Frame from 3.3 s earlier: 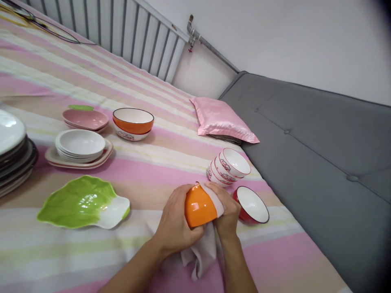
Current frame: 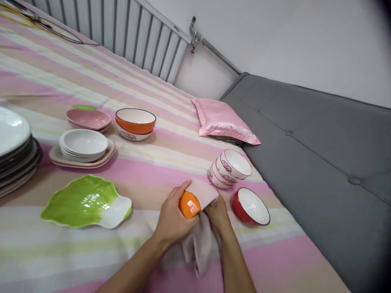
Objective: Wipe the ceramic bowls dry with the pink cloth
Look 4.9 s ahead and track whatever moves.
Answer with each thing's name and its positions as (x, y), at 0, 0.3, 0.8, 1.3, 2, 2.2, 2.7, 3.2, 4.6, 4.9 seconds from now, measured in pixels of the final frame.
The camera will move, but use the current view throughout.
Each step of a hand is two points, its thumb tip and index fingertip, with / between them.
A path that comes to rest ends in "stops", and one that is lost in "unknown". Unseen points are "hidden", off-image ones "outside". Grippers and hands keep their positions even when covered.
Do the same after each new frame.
orange ceramic bowl with white interior: (192, 204) (193, 207) (198, 210) (200, 210) stops
pale pink cloth: (200, 231) (201, 231) (199, 250) stops
left hand: (189, 214)/(192, 181) (191, 218)/(195, 182) (195, 222)/(195, 184) (194, 222)/(195, 186) (195, 222)/(196, 186) (195, 223)/(197, 187) (195, 222)/(197, 187) (195, 222)/(198, 188) (196, 223)/(193, 184) (196, 222)/(193, 184)
right hand: (201, 201)/(202, 185) (210, 206)/(210, 181) (206, 201)/(193, 190) (206, 200)/(196, 191) (206, 199)/(197, 191) (206, 199)/(197, 191) (206, 199)/(196, 191) (207, 199)/(196, 191) (208, 201)/(199, 190) (209, 202)/(201, 190)

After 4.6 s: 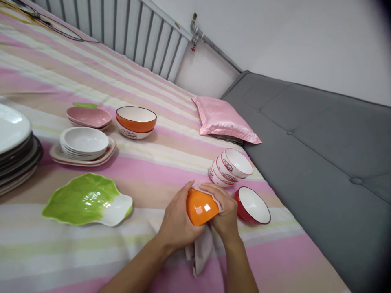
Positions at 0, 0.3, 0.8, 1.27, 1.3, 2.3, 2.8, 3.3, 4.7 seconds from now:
left hand: (196, 221)/(194, 183) (197, 221)/(194, 183) (196, 222)/(192, 182) (197, 221)/(193, 182) (197, 221)/(193, 182) (197, 222)/(196, 185) (197, 221)/(200, 194) stops
right hand: (209, 200)/(200, 189) (210, 201)/(202, 189) (207, 198)/(199, 190) (204, 199)/(193, 193) (205, 199)/(194, 193) (209, 194)/(204, 187) (207, 199)/(194, 196) (208, 197)/(198, 192) (214, 201)/(201, 192)

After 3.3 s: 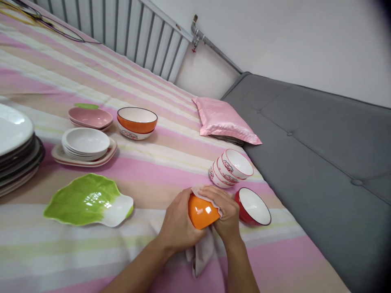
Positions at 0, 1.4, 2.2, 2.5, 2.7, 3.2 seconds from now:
orange ceramic bowl with white interior: (203, 210) (203, 211) (204, 209) (203, 206) (199, 201) (194, 197)
pale pink cloth: (202, 248) (204, 251) (205, 247) (204, 244) (202, 240) (199, 233)
left hand: (198, 222)/(201, 194) (200, 225)/(202, 194) (196, 227)/(200, 200) (197, 223)/(199, 195) (195, 214)/(194, 193) (191, 199)/(188, 190)
right hand: (208, 198)/(199, 193) (215, 202)/(202, 193) (215, 208)/(202, 192) (211, 201)/(203, 189) (206, 199)/(200, 192) (200, 197)/(199, 200)

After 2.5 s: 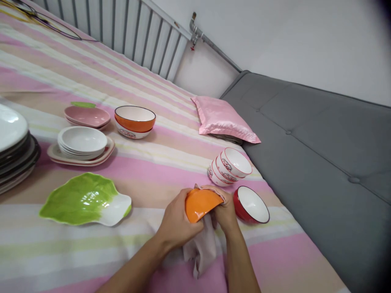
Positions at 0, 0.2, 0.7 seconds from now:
orange ceramic bowl with white interior: (202, 204) (197, 200) (192, 196)
pale pink cloth: (202, 243) (201, 238) (198, 232)
left hand: (195, 221)/(197, 194) (193, 213)/(193, 191) (189, 198)/(187, 189)
right hand: (209, 200)/(202, 188) (204, 198)/(198, 190) (198, 196)/(197, 199)

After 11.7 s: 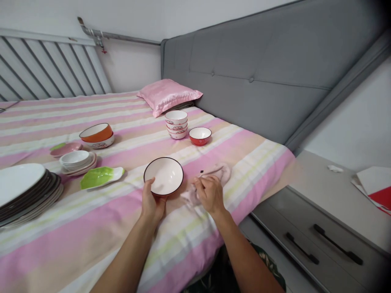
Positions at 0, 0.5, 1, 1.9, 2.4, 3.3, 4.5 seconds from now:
orange ceramic bowl with white interior: (164, 177) (164, 177) (164, 177) (165, 177) (170, 179) (171, 179) (174, 180)
left hand: (156, 179)/(157, 176) (157, 179)/(158, 175) (157, 178)/(158, 176) (159, 178)/(159, 175) (167, 179)/(169, 177) (166, 179)/(167, 175) (169, 178)/(173, 174)
right hand: (195, 180)/(192, 183) (206, 184)/(201, 179) (223, 172)/(219, 163) (210, 177)/(204, 170) (193, 183)/(203, 160) (196, 178)/(197, 179) (174, 206)/(164, 198)

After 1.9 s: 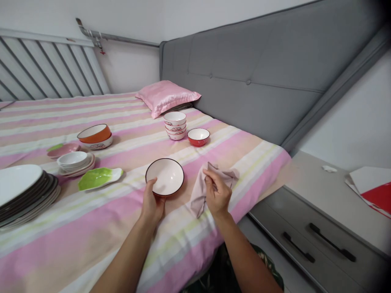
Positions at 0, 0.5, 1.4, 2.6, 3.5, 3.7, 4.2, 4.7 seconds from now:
orange ceramic bowl with white interior: (164, 177) (170, 180) (171, 179) (173, 180) (173, 180) (173, 180) (172, 181) (176, 183)
left hand: (158, 179)/(159, 176) (166, 180)/(168, 177) (165, 179)/(167, 176) (169, 178)/(172, 175) unknown
right hand: (209, 177)/(203, 170) (192, 184)/(202, 161) (195, 178)/(196, 179) (173, 206)/(164, 198) (169, 206)/(165, 201) (167, 206)/(162, 199) (177, 200)/(169, 191) (180, 197)/(171, 184)

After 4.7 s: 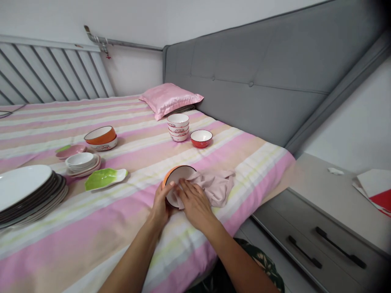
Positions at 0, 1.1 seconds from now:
right hand: (184, 197)/(175, 185) (188, 207)/(174, 193)

